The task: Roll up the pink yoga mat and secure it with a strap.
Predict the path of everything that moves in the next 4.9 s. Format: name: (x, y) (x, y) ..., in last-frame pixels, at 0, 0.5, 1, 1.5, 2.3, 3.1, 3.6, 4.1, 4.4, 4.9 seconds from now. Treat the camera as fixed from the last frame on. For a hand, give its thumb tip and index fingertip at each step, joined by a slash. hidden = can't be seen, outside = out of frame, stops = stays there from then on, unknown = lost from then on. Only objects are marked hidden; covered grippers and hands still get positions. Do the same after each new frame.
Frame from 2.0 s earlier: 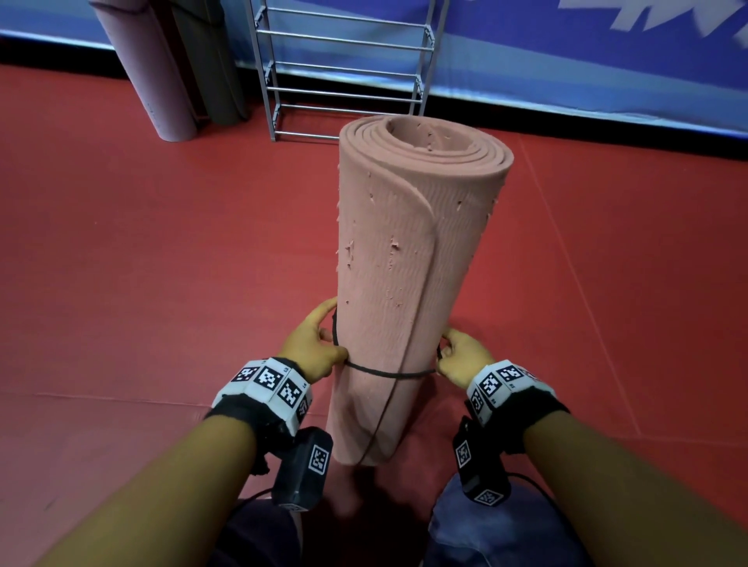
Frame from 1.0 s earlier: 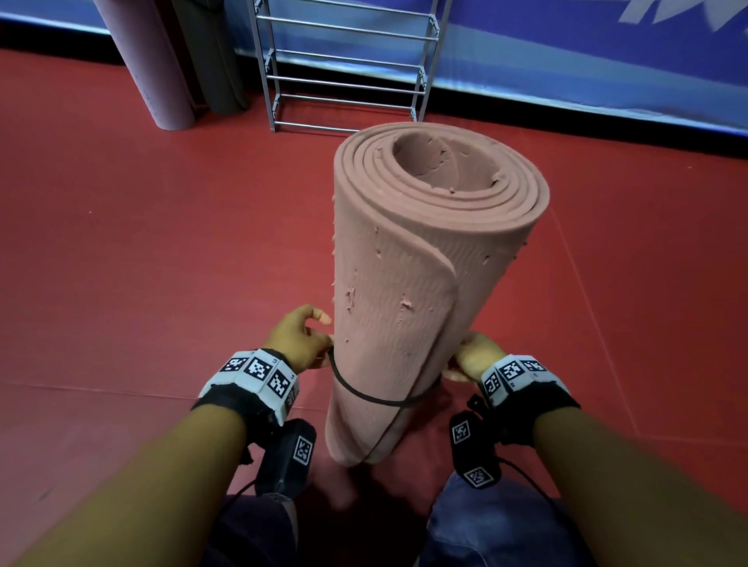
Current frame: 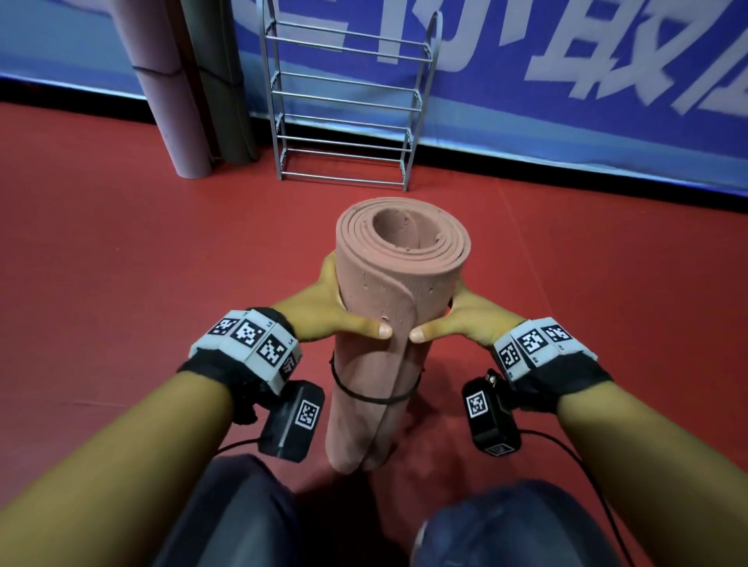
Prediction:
pink rolled yoga mat: (386, 327) (385, 285) (425, 53) outside outside outside outside outside outside outside
black elastic strap: (376, 400) (379, 344) (416, 129) outside outside outside outside outside outside outside
left hand: (390, 333)/(354, 240) (389, 273)/(354, 212) (438, 24)/outside unknown
right hand: (412, 340)/(420, 261) (400, 268)/(416, 220) (444, 64)/(461, 33) outside outside outside outside outside outside outside

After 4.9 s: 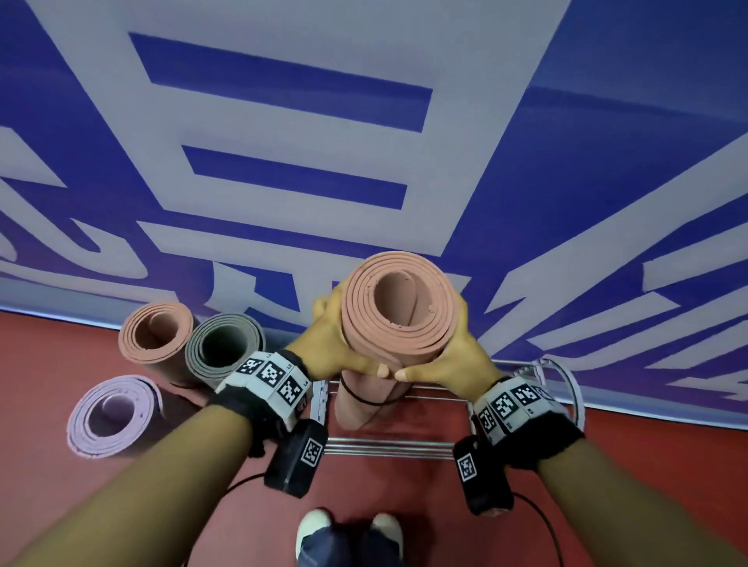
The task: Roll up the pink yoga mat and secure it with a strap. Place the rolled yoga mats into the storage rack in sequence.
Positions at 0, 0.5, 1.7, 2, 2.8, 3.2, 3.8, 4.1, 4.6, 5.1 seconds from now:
pink rolled yoga mat: (392, 333) (376, 360) (367, 384) (372, 382) (362, 387) stops
gray-green rolled yoga mat: (228, 348) (228, 348) (228, 348) (228, 348) (228, 348) (228, 348) (228, 348) (228, 348) (228, 348) (245, 355)
left hand: (388, 377)/(365, 275) (366, 398)/(356, 320) (362, 397)/(346, 369) (363, 393)/(344, 359) (315, 389)/(316, 377) (325, 379)/(324, 360) (322, 373)/(322, 357) (327, 382)/(322, 355) (303, 410)/(300, 384) (225, 384)/(221, 361)
right hand: (399, 377)/(440, 290) (379, 401)/(408, 335) (368, 424)/(392, 370) (370, 423)/(395, 371) (403, 445)/(406, 428) (418, 437)/(416, 438) (418, 436)/(414, 437) (402, 416)/(403, 409) (385, 403)/(380, 383) (280, 385)/(281, 369)

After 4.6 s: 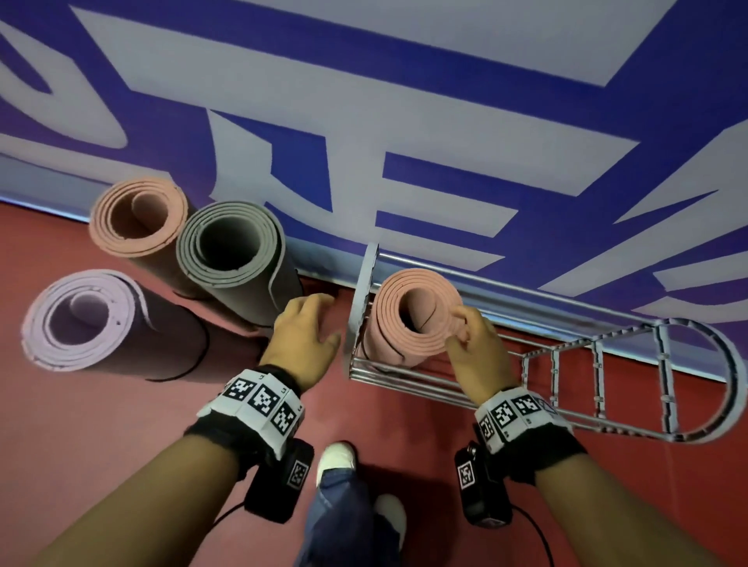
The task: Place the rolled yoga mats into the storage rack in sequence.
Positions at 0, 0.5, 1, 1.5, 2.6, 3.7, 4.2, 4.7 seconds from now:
gray-green rolled yoga mat: (240, 260) (241, 264) (261, 265) (272, 271) (265, 347) outside outside hidden
left hand: (335, 337)/(332, 301) (222, 290)/(218, 258) (191, 255)/(177, 253) (211, 264)/(195, 246) (180, 345)/(179, 294) unknown
right hand: (451, 338)/(445, 311) (303, 298)/(305, 276) (257, 248)/(296, 234) (265, 260)/(290, 242) (266, 349)/(290, 311) unknown

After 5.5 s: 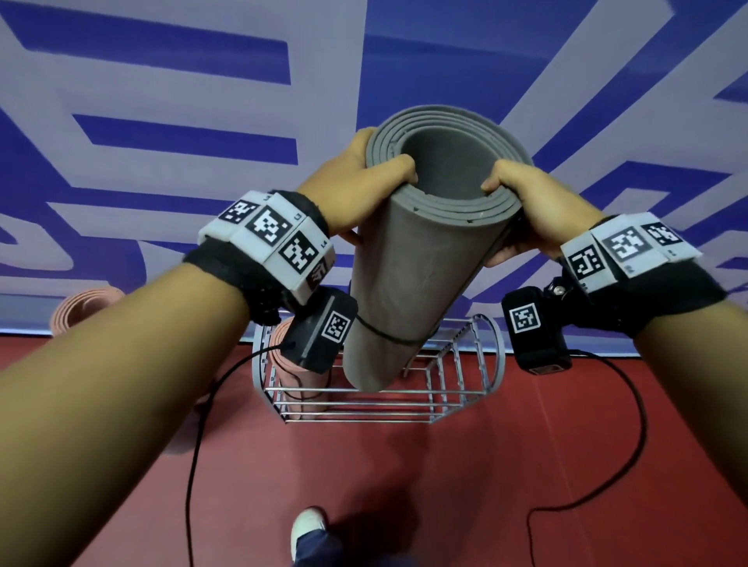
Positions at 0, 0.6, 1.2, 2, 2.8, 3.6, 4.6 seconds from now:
gray-green rolled yoga mat: (418, 248) (404, 207) (392, 226) (380, 290) (368, 295) (365, 330) (365, 340)
left hand: (417, 171)/(403, 145) (387, 157)/(371, 124) (375, 171)/(365, 142) (359, 285)/(348, 258) (350, 293)/(344, 271) (344, 337)/(334, 313) (347, 346)/(334, 318)
right hand: (476, 185)/(469, 206) (443, 169)/(441, 184) (432, 182)/(430, 200) (401, 286)/(401, 279) (389, 299)/(388, 293) (376, 339)/(379, 324) (374, 347)/(389, 324)

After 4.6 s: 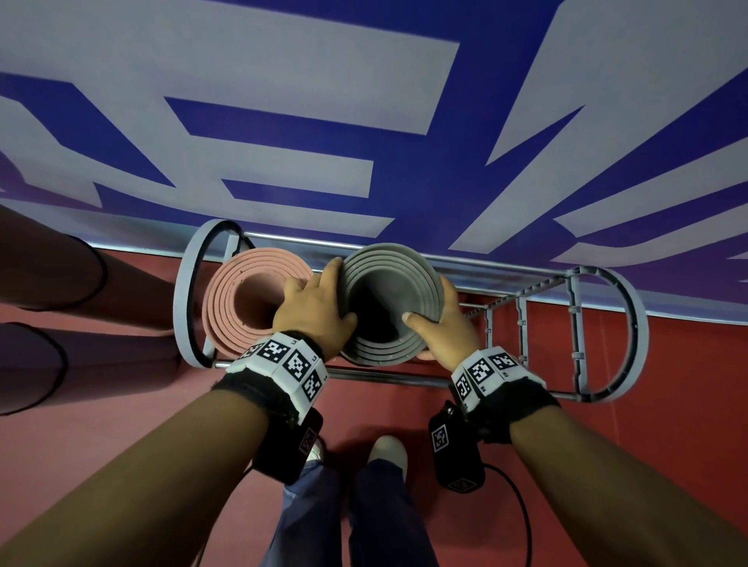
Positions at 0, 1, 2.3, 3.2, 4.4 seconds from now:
salmon-pink rolled yoga mat: (72, 275) (72, 275) (72, 275) (72, 275) (106, 257)
left hand: (354, 312)/(335, 257) (361, 325)/(353, 267) (268, 252)/(269, 214) outside outside
right hand: (404, 315)/(433, 273) (411, 328)/(433, 280) (383, 260)/(387, 231) outside outside/(19, 203)

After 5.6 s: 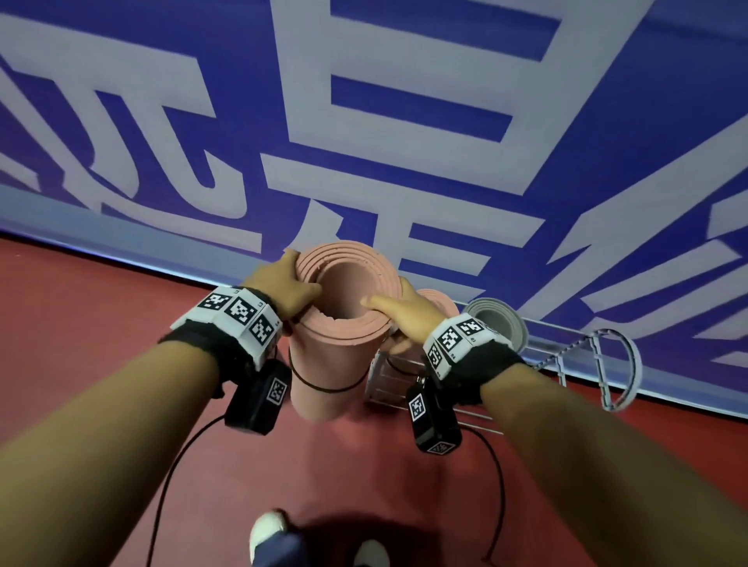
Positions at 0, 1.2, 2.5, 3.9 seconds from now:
salmon-pink rolled yoga mat: (339, 327) (523, 425) outside (580, 329)
left hand: (319, 290)/(304, 269) (615, 492)/(537, 335) outside (623, 342)/(583, 288)
right hand: (356, 299)/(377, 284) (619, 478)/(611, 353) outside (643, 341)/(633, 294)

